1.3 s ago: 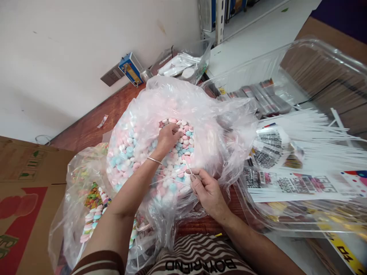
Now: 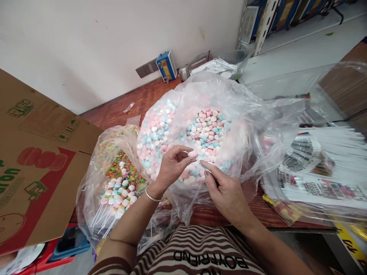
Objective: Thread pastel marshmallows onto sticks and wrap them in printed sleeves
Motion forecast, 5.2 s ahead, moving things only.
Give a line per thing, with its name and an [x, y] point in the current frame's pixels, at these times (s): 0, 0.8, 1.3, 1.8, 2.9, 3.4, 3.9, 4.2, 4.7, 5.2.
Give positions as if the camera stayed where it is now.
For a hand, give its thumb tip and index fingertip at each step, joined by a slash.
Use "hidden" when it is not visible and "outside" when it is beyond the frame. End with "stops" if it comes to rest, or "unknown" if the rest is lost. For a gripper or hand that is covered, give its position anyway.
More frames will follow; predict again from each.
white lollipop stick: [205, 169] [198, 172] [173, 197] [163, 191] [144, 187] [147, 187] [160, 184] [170, 187] [163, 198] [163, 200]
pink and white marshmallow: [193, 154] [192, 162] [164, 185] [158, 184] [139, 184] [143, 183] [157, 178] [167, 181] [158, 195] [158, 197]
green gummy candy: hidden hidden hidden hidden [134, 181] [138, 180] [154, 172] [164, 175] [154, 192] [154, 195]
reddish gummy candy: hidden hidden hidden hidden hidden hidden hidden [157, 194] [150, 193] [149, 194]
left hand: [198, 159]/[192, 153] [195, 166]/[194, 159] [137, 184]/[137, 175] unknown
right hand: [207, 174]/[199, 161] [198, 173]/[196, 173] [165, 192]/[169, 198] [161, 192]/[161, 195] [143, 189]/[145, 195] [145, 188]/[147, 193] [158, 184]/[159, 189] [169, 187]/[169, 193] [162, 200]/[162, 204] [163, 202]/[167, 209]

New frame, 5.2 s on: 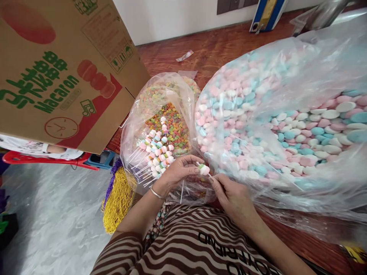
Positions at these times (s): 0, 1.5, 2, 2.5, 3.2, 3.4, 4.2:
white lollipop stick: [210, 176] [214, 167] [263, 175] [303, 181] outside outside outside
pink and white marshmallow: [205, 170] [209, 159] [261, 164] [304, 173] outside outside outside
green gummy candy: [201, 167] [206, 154] hidden hidden outside outside outside
reddish gummy candy: [198, 164] [206, 151] hidden hidden outside outside outside
left hand: [202, 169]/[201, 163] [208, 150]/[203, 151] [281, 157]/[276, 160] unknown
right hand: [213, 180]/[211, 187] [217, 175]/[213, 181] [266, 181]/[254, 186] [305, 179]/[299, 190] outside/[348, 183] outside/[359, 187] outside/[348, 190]

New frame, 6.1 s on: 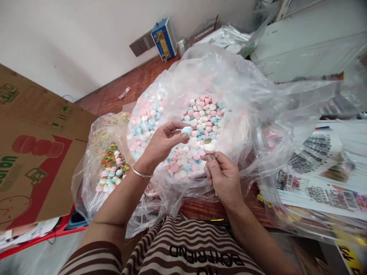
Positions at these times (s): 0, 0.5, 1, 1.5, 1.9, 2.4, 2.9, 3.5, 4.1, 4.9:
white lollipop stick: [210, 159] [177, 176] [162, 195] [164, 194] [164, 194] [160, 188] [161, 191] [151, 188] [147, 191] [148, 193]
pink and white marshmallow: [209, 147] [173, 165] [158, 188] [161, 187] [161, 186] [156, 182] [158, 185] [147, 182] [143, 187] [144, 189]
green gummy candy: [208, 142] [171, 159] [155, 184] [158, 183] [159, 181] [154, 178] [149, 178] [144, 179] [140, 184] [141, 186]
reddish gummy candy: [207, 140] [170, 156] [153, 181] [157, 180] [157, 179] hidden hidden hidden hidden hidden
blue and white marshmallow: [186, 131] [162, 176] [142, 174] [151, 175] [157, 175] [143, 178] [142, 176] [141, 174] [135, 181] [136, 183]
left hand: [190, 134]/[188, 129] [163, 184]/[162, 173] [140, 181]/[143, 170] [153, 180]/[152, 172] [158, 179]/[158, 172] [131, 178]/[147, 162] [134, 176]/[148, 181] unknown
right hand: [208, 157]/[203, 164] [167, 179]/[168, 173] [162, 202]/[166, 212] [164, 198]/[170, 212] [164, 195]/[170, 208] [157, 191]/[162, 198] [159, 201]/[164, 202] [150, 193]/[156, 199] [149, 197]/[154, 204] [149, 198]/[152, 206]

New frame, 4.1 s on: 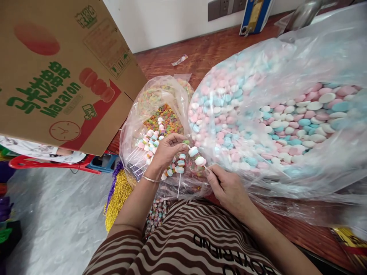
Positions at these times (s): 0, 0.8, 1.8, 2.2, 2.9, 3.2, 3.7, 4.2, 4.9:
white lollipop stick: [205, 167] [206, 168] [210, 168] [211, 168] [214, 169] [218, 172] [231, 169] [280, 172] [299, 167]
pink and white marshmallow: [201, 161] [202, 164] [206, 163] [207, 162] [210, 163] [214, 166] [228, 162] [280, 165] [298, 159]
green gummy candy: [197, 157] [199, 159] [203, 158] [204, 158] [206, 158] [211, 161] [227, 156] hidden hidden
blue and white marshmallow: [193, 151] [195, 154] [199, 153] [199, 152] [202, 152] [207, 155] [225, 150] [283, 153] [300, 147]
green gummy candy: [187, 142] [191, 148] [195, 148] [196, 148] [199, 147] [204, 149] [224, 143] [255, 142] [300, 141]
yellow gummy candy: hidden hidden hidden hidden [196, 144] [202, 147] [228, 141] [260, 139] [301, 138]
left hand: [188, 146]/[184, 141] [177, 147]/[176, 145] [171, 137]/[174, 138] unknown
right hand: [208, 173]/[210, 182] [209, 174]/[207, 182] [213, 173]/[214, 185] [213, 173]/[217, 185] [218, 176]/[217, 185] [222, 178]/[223, 190] [235, 179]/[233, 189] [283, 175]/[270, 179] [301, 169]/[291, 177]

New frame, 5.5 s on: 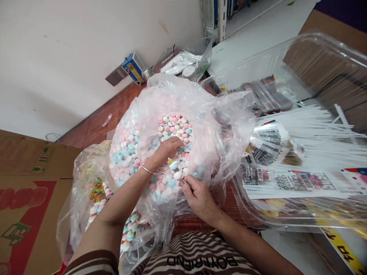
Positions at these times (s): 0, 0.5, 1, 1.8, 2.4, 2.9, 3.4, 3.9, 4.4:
white lollipop stick: [181, 180] [180, 180] [185, 177] [164, 212] [160, 216] [161, 218] [160, 221] stops
pink and white marshmallow: [178, 175] [177, 175] [181, 172] [159, 208] [157, 209] [157, 212] [158, 216] stops
green gummy candy: hidden hidden hidden [156, 203] [155, 204] [155, 207] [155, 211] stops
blue and white marshmallow: [174, 166] [173, 166] [178, 162] [151, 199] [151, 198] [152, 201] [153, 205] stops
green gummy candy: [171, 162] [170, 162] [176, 158] [147, 196] [149, 194] [149, 196] [151, 200] hidden hidden
yellow gummy candy: [170, 160] [169, 161] [175, 155] [145, 194] [147, 192] [147, 194] hidden hidden hidden
blue and white marshmallow: hidden hidden [177, 142] [137, 192] [135, 195] [134, 199] [132, 204] [138, 204] [151, 198]
left hand: [180, 145]/[183, 147] [180, 142]/[182, 145] [177, 146]/[177, 142] [138, 198]/[138, 188] [129, 195]/[135, 191] [131, 194]/[139, 193] [131, 201]/[141, 198] [139, 204]/[146, 196] [124, 208]/[136, 191]
right hand: [182, 182]/[184, 192] [181, 183]/[183, 192] [185, 179]/[189, 190] [162, 217]/[170, 226] [161, 219]/[165, 231] [161, 221]/[163, 227] [161, 225]/[162, 232] stops

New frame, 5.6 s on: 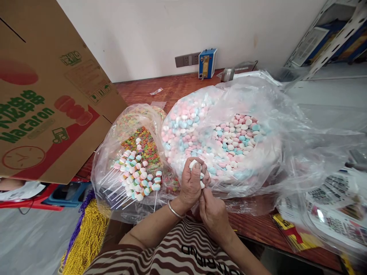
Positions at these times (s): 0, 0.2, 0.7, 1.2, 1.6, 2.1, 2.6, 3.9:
white lollipop stick: [202, 189] [198, 189] [122, 166] [120, 167] hidden hidden hidden hidden
blue and white marshmallow: [194, 164] [191, 165] [131, 157] [126, 156] hidden hidden hidden hidden
left hand: [200, 163]/[202, 165] [195, 163]/[197, 165] [137, 155]/[137, 155] [135, 161]/[136, 165] [151, 194]/[154, 183] [129, 183]/[132, 175] [150, 183]/[154, 171] [264, 227]/[259, 213]
right hand: [201, 193]/[198, 198] [197, 193]/[194, 198] [171, 197]/[168, 198] [202, 202]/[198, 199] [200, 213]/[197, 213] [190, 211]/[188, 213] [365, 222]/[340, 219] [272, 238]/[265, 239]

